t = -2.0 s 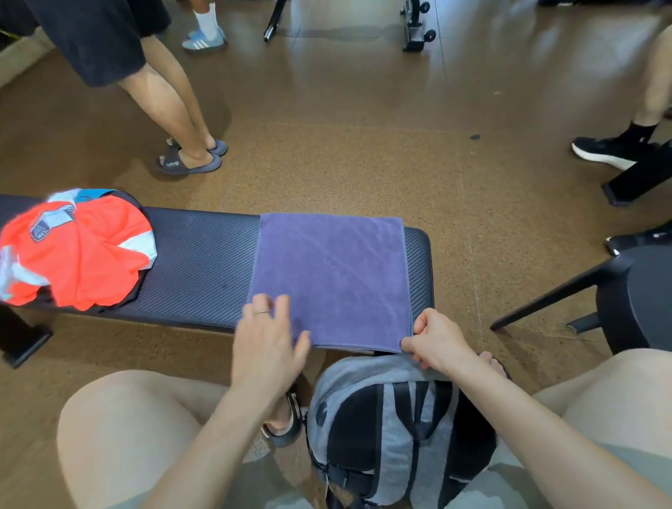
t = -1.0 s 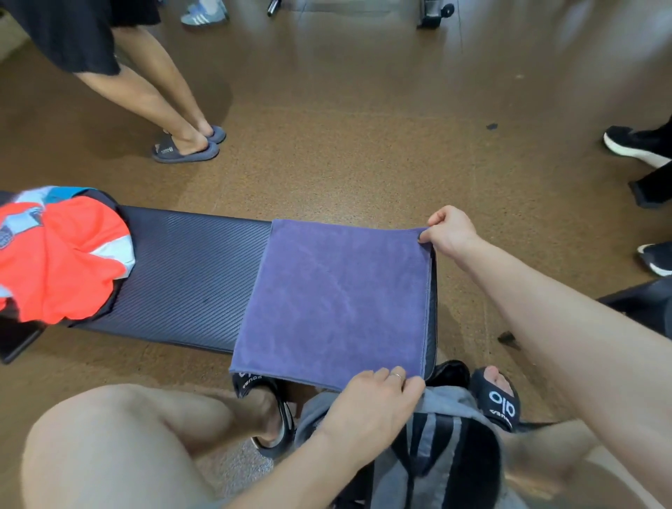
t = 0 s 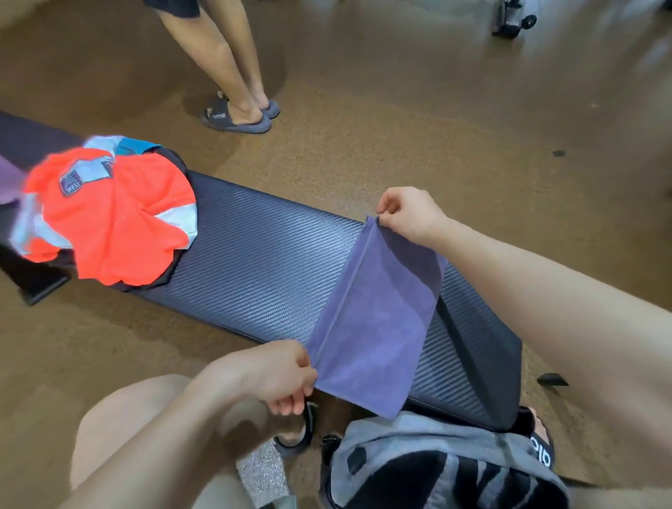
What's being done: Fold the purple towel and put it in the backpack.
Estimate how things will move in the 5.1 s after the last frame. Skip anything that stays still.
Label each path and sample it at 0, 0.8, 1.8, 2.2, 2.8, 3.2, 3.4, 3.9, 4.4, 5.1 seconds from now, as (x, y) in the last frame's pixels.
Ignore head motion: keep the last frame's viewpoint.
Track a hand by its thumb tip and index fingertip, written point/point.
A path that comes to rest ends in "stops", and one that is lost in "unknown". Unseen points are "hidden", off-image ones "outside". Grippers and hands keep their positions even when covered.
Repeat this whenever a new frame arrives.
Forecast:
purple towel: (378, 317) (371, 314) (356, 313) (355, 312) (362, 302) (366, 305) (362, 306) (366, 305) (369, 316) (381, 323)
left hand: (310, 371)/(309, 389) (298, 365)/(293, 385) (273, 345)/(269, 362) (282, 312)/(273, 320) (324, 274)/(317, 271) (318, 277)/(317, 273) (312, 283)/(319, 279) (312, 319)/(288, 297) (295, 353)/(286, 337) (304, 380)/(326, 388)
right hand: (386, 219)/(380, 216) (380, 224)/(380, 225) (371, 215)/(376, 217) (372, 216)/(375, 205) (338, 308)/(357, 276) (348, 313)/(365, 275) (356, 325)/(372, 286) (359, 376)/(342, 346) (383, 391)/(365, 362) (410, 388)/(403, 371)

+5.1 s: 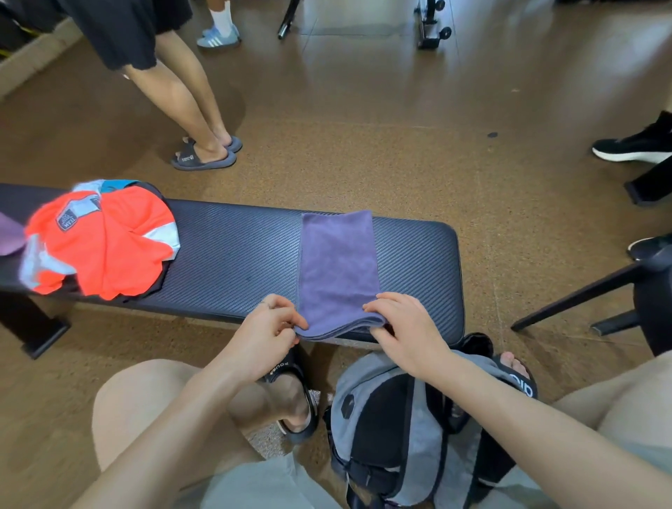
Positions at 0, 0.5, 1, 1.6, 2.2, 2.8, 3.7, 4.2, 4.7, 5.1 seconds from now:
purple towel: (338, 276) (336, 266) (338, 265) (338, 264) (336, 259) (335, 262) (344, 261) (345, 286) (406, 295) (495, 304)
left hand: (284, 332)/(302, 334) (304, 293)/(288, 306) (313, 283)/(295, 291) (315, 290)/(313, 291) (312, 280)/(310, 274) (308, 274)/(302, 269) (320, 279)/(309, 278) (328, 292)/(323, 279) (400, 312)/(398, 310) (430, 386)/(418, 362)
right hand: (372, 323)/(365, 313) (373, 289)/(384, 307) (378, 292)/(391, 296) (369, 316)/(376, 290) (376, 259)/(379, 262) (363, 246)/(379, 249) (368, 262)/(369, 259) (363, 262)/(380, 242) (407, 288)/(397, 279) (496, 298)/(501, 273)

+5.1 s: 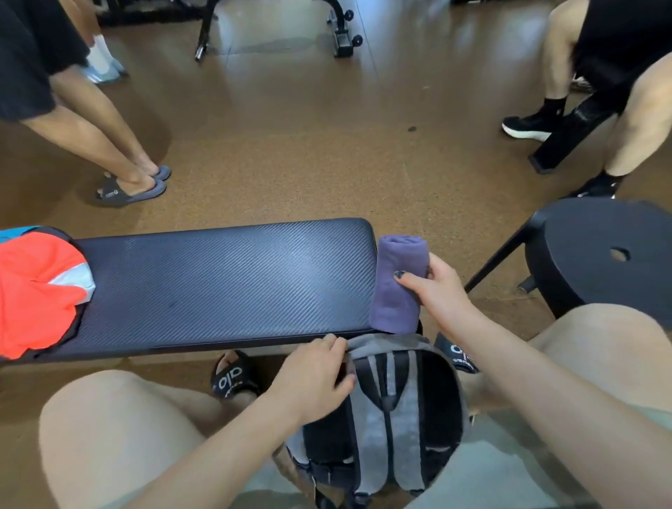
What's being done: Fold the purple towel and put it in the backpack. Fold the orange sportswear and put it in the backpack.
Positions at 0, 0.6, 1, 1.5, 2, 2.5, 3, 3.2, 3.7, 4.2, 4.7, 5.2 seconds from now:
purple towel: (399, 283) (406, 301) (344, 405) hidden hidden hidden hidden hidden hidden hidden hidden hidden
gray and black backpack: (378, 418) (380, 426) (379, 442) (371, 401) stops
orange, teal and white sports shirt: (40, 292) (40, 292) (40, 292) (40, 292) (40, 292) outside (105, 285) (159, 283) (230, 283) (234, 283) (246, 276) (248, 280)
left hand: (355, 371)/(344, 351) (377, 407)/(350, 402) (375, 493)/(350, 458) (298, 375)/(291, 379) (125, 288)/(85, 266) (87, 307)/(91, 313) (241, 307)/(244, 303) (217, 290)/(217, 273) (234, 343)/(224, 292) (224, 346)/(218, 298) (195, 343)/(189, 304) (182, 315)/(179, 318)
right hand: (399, 278)/(399, 254) (408, 299)/(407, 274) (360, 408)/(356, 405) (337, 350)/(335, 353) (191, 282)/(186, 280) (158, 284)/(156, 275) (222, 276)/(226, 273) (278, 266)/(275, 263) (332, 254)/(324, 231) (264, 283)/(271, 283) (316, 245)/(320, 212) (234, 345)/(221, 310)

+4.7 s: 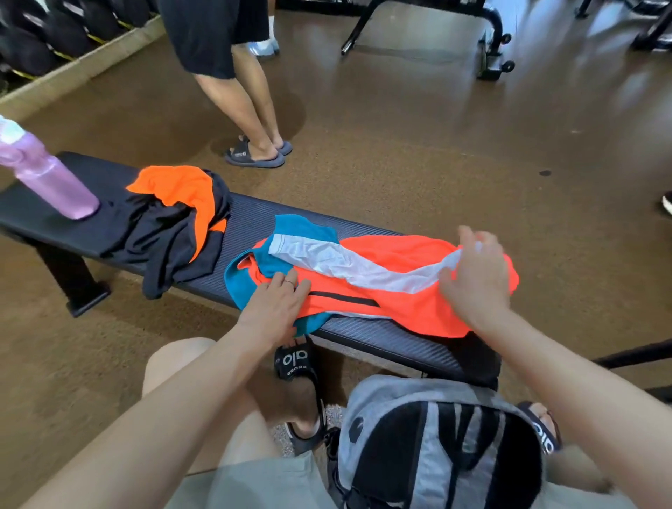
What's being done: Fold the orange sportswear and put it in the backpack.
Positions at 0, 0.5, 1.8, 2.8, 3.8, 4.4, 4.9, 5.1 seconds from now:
orange, teal and white sports shirt: (370, 278) (379, 285) (330, 267) (318, 256) (331, 263) (339, 257) (338, 278) (339, 279)
left hand: (298, 321)/(304, 283) (308, 294)/(303, 296) (236, 220)/(256, 227) (220, 258)/(218, 267) (273, 286)/(264, 248) (330, 274)/(327, 271) (354, 302)/(342, 287) (350, 310)/(342, 303)
right hand: (447, 271)/(461, 239) (339, 340)/(337, 302) (321, 212)/(318, 217) (334, 206)/(344, 193) (374, 219)/(388, 208) (422, 269)/(414, 279) (411, 306)/(436, 288) (439, 314)/(439, 296)

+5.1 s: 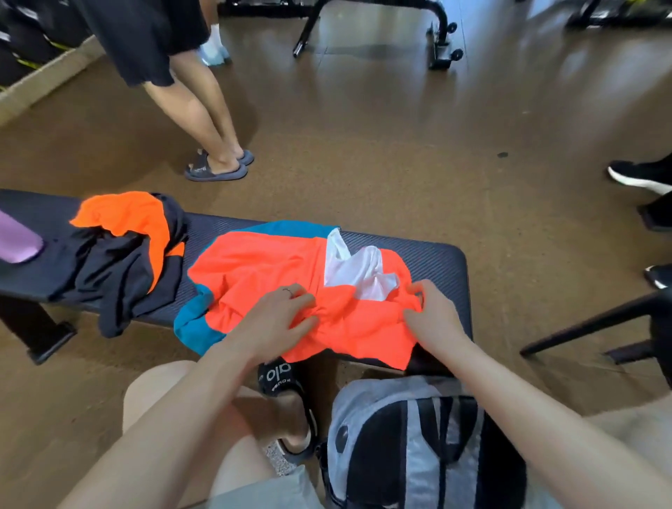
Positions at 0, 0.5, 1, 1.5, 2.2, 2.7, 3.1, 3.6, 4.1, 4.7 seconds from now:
orange, teal and white sports shirt: (304, 291) (320, 293) (332, 299) (331, 306) (316, 312) (319, 313) (312, 303) (275, 294) (291, 294) (305, 287)
left hand: (318, 321)/(311, 315) (340, 348)/(350, 310) (324, 311)/(321, 287) (242, 273)/(218, 254) (236, 281)/(234, 281) (213, 294)/(196, 295) (180, 268)/(173, 273) (161, 265)/(131, 247) (299, 292)/(287, 248) (339, 291)/(318, 246)
right hand: (409, 311)/(407, 293) (436, 313)/(434, 286) (420, 356)/(420, 353) (426, 354)/(416, 343) (245, 231)/(229, 220) (240, 239)/(250, 238) (254, 250)/(266, 239) (203, 214)/(199, 202) (329, 261)/(346, 262) (400, 250)/(406, 252)

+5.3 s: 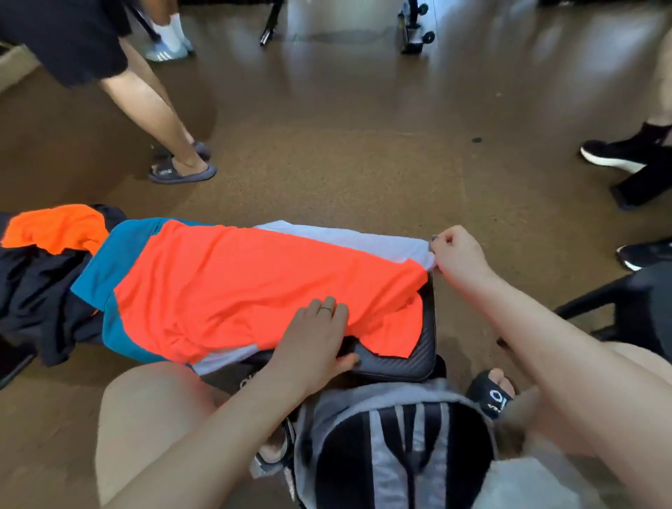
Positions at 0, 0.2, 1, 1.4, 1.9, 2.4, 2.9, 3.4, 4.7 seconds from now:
orange, teal and white sports shirt: (257, 292) (256, 292) (240, 299) (259, 308) (267, 308) (268, 315) (273, 311) (276, 305) (306, 302)
left hand: (353, 355)/(338, 326) (343, 312)/(334, 311) (281, 248)/(282, 267) (320, 296)/(302, 284) (348, 356)/(341, 363) (349, 334)/(331, 320) (335, 305)/(330, 288) (360, 269)/(355, 260) (328, 217)/(329, 219)
right hand: (434, 237)/(433, 249) (420, 272)/(434, 270) (401, 326)/(405, 336) (429, 336)/(424, 314) (375, 362)/(377, 359) (404, 343)/(402, 340) (419, 333)/(429, 330) (384, 281)/(397, 281) (461, 218)/(461, 215)

